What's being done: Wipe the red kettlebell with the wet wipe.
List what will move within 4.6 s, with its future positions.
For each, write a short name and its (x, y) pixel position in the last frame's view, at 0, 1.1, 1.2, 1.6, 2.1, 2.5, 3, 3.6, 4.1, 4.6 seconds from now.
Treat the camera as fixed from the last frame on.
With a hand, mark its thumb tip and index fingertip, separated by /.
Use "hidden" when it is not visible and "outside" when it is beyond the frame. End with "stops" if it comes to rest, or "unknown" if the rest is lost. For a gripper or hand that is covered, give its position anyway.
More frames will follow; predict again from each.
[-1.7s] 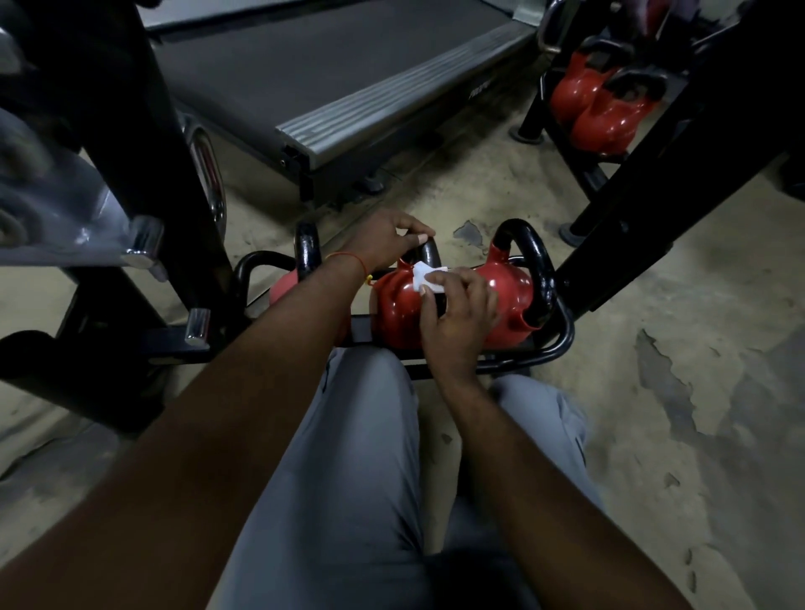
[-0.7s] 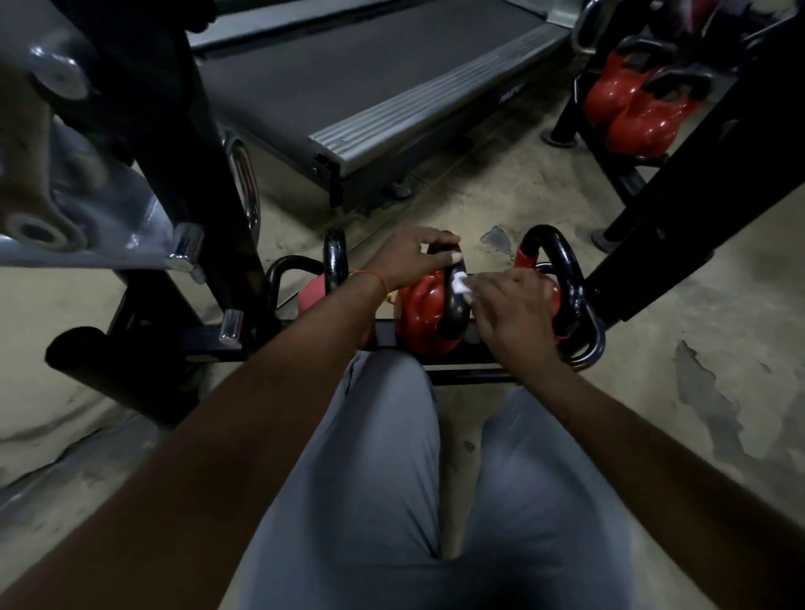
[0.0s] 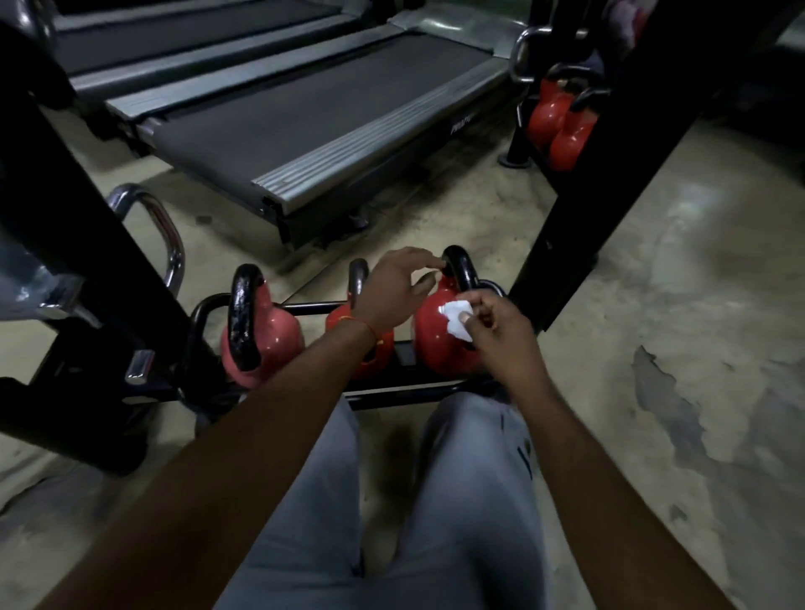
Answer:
white wet wipe: (457, 318) (475, 345) (476, 339) (474, 331) (460, 269) (452, 257) (441, 246) (438, 270) (456, 246) (460, 248)
left hand: (435, 276)/(441, 267) (461, 267)/(463, 257) (462, 269)/(463, 258) (463, 260)/(463, 259) (452, 320)/(457, 305) (462, 346)/(473, 314) (471, 313)/(474, 290) (470, 308)/(475, 292) (469, 313)/(475, 293) (470, 323)/(477, 298)
right hand: (462, 313)/(458, 302) (484, 347)/(482, 335) (483, 342)/(484, 330) (479, 339)/(477, 326) (458, 266)/(460, 262) (451, 254)/(451, 256) (437, 242)/(441, 242) (438, 269)/(431, 262) (457, 240)/(457, 246) (435, 267)/(432, 257)

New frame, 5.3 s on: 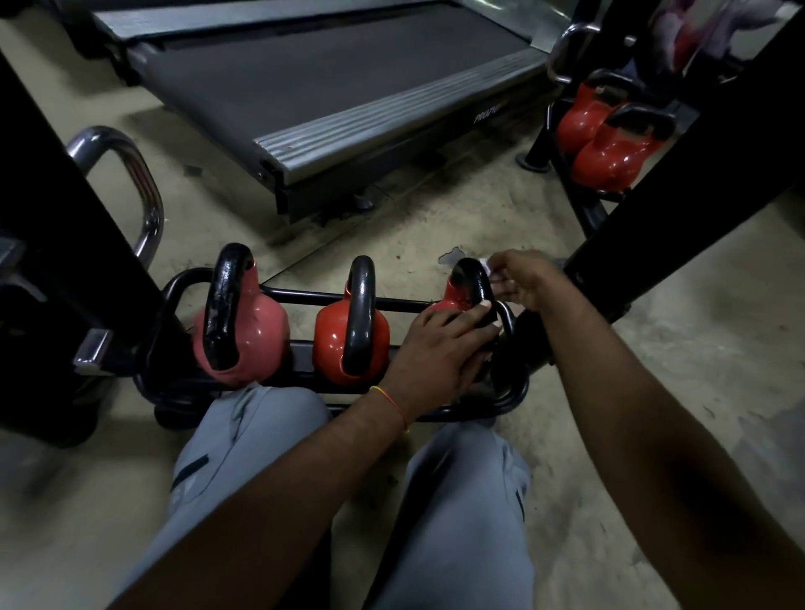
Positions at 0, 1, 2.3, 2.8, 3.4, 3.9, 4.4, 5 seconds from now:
white wet wipe: (485, 267) (489, 267) (493, 293) (472, 288) (493, 305) (497, 307) (501, 310) (487, 344)
left hand: (481, 352)/(491, 328) (482, 355)/(493, 331) (466, 274)/(475, 258) (459, 259)/(476, 260) (484, 274)/(481, 265) (486, 271)/(481, 263) (488, 280)/(492, 274) (486, 290)/(489, 279)
right hand: (489, 269)/(480, 273) (488, 261)/(485, 274) (487, 303)/(470, 300) (469, 289)/(476, 275) (490, 311)/(471, 309) (469, 327)/(471, 307) (491, 320)/(476, 315) (481, 352)/(482, 342)

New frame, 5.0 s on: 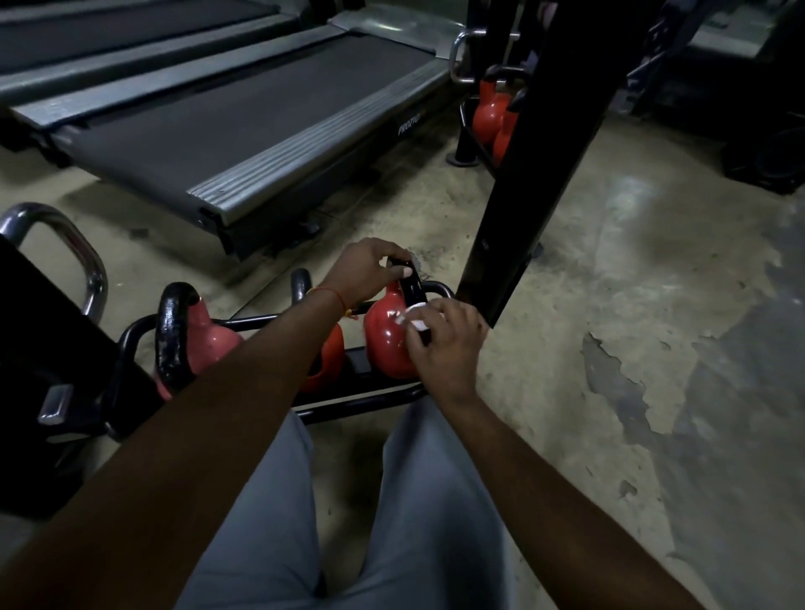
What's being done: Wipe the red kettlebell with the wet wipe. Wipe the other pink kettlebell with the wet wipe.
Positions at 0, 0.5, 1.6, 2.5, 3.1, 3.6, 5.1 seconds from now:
white wet wipe: (416, 317) (429, 325) (434, 322) (416, 343) (549, 315) hidden outside
left hand: (407, 271)/(409, 262) (408, 286)/(413, 273) (406, 288)/(411, 273) (421, 296)/(413, 274) (456, 323)/(450, 319) unknown
right hand: (413, 325)/(412, 317) (435, 323)/(429, 327) (428, 326)/(418, 315) (401, 340)/(436, 327) (539, 310)/(555, 305) unknown

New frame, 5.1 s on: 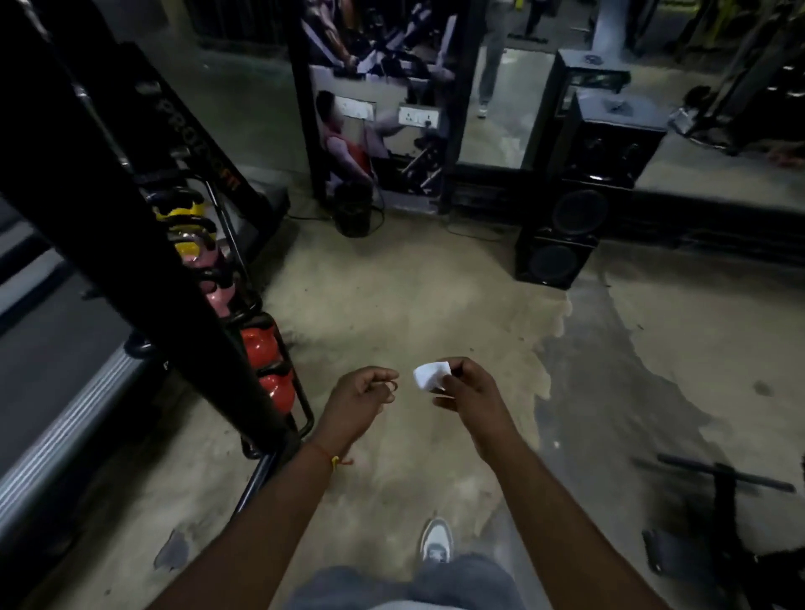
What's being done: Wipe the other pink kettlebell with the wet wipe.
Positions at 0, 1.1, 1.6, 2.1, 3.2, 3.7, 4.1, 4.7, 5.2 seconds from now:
white wet wipe: (431, 375) (214, 230) (204, 258) (220, 269) (184, 264) (193, 261) (182, 265) (146, 277) (144, 302)
left hand: (387, 387)/(398, 379) (185, 249)/(163, 237) (160, 272)/(146, 276) (156, 275)/(142, 279) (157, 283)/(142, 284) (125, 272)/(154, 259) (149, 270)/(137, 285) (230, 274)/(196, 268) (228, 270)/(195, 266)
right hand: (440, 378)/(433, 375) (215, 228)/(216, 226) (214, 259)/(202, 261) (213, 270)/(211, 272) (190, 265)/(187, 261) (194, 258)/(200, 259) (183, 269)/(184, 264) (146, 280)/(150, 271) (137, 295)/(133, 297)

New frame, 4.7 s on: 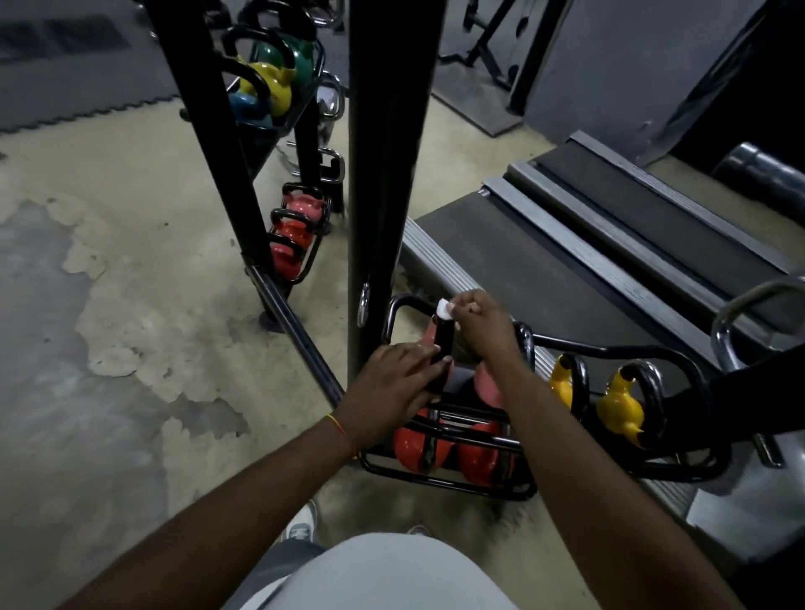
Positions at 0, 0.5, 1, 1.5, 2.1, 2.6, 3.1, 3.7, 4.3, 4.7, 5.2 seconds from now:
white wet wipe: (445, 309) (434, 309) (450, 312) (440, 304) (450, 311) (459, 317) (443, 306) (435, 311) (454, 345) (453, 351) (424, 376)
left hand: (431, 394)/(444, 358) (433, 392)/(445, 357) (431, 394)/(444, 357) (425, 399)/(444, 356) (430, 397)/(445, 357) (421, 396)/(444, 358) (410, 398)/(439, 367) (424, 402)/(446, 366) (446, 308)/(458, 294) (449, 307)/(452, 308) (460, 319)/(455, 312)
right hand: (445, 310)/(450, 314) (438, 303)/(446, 304) (447, 307)/(452, 311) (442, 302)/(438, 305) (424, 313)/(430, 312) (455, 319)/(453, 322) (445, 308)/(443, 311) (437, 304)/(444, 302) (455, 358)/(451, 349) (454, 348)/(451, 352) (420, 366)/(429, 367)

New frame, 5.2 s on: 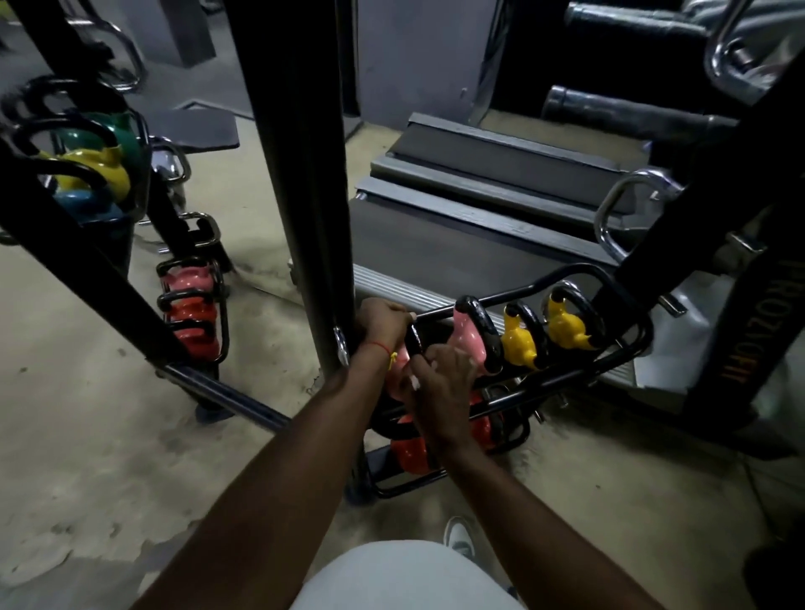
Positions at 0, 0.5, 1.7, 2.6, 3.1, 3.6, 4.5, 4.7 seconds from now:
white wet wipe: (414, 381) (414, 358) (425, 377) (432, 365) (426, 368) (436, 381) (500, 364) (498, 349)
left hand: (417, 316)/(409, 312) (416, 314)/(411, 313) (416, 330)/(413, 310) (416, 338)/(409, 311) (414, 331)/(406, 312) (411, 331)/(405, 313) (486, 302)/(478, 286) (486, 303)/(479, 293)
right hand: (406, 374)/(414, 371) (405, 357)/(415, 351) (421, 379)/(434, 376) (433, 367)/(414, 368) (416, 373)/(423, 365) (435, 381)/(430, 373) (494, 366)/(506, 359) (487, 347)/(496, 344)

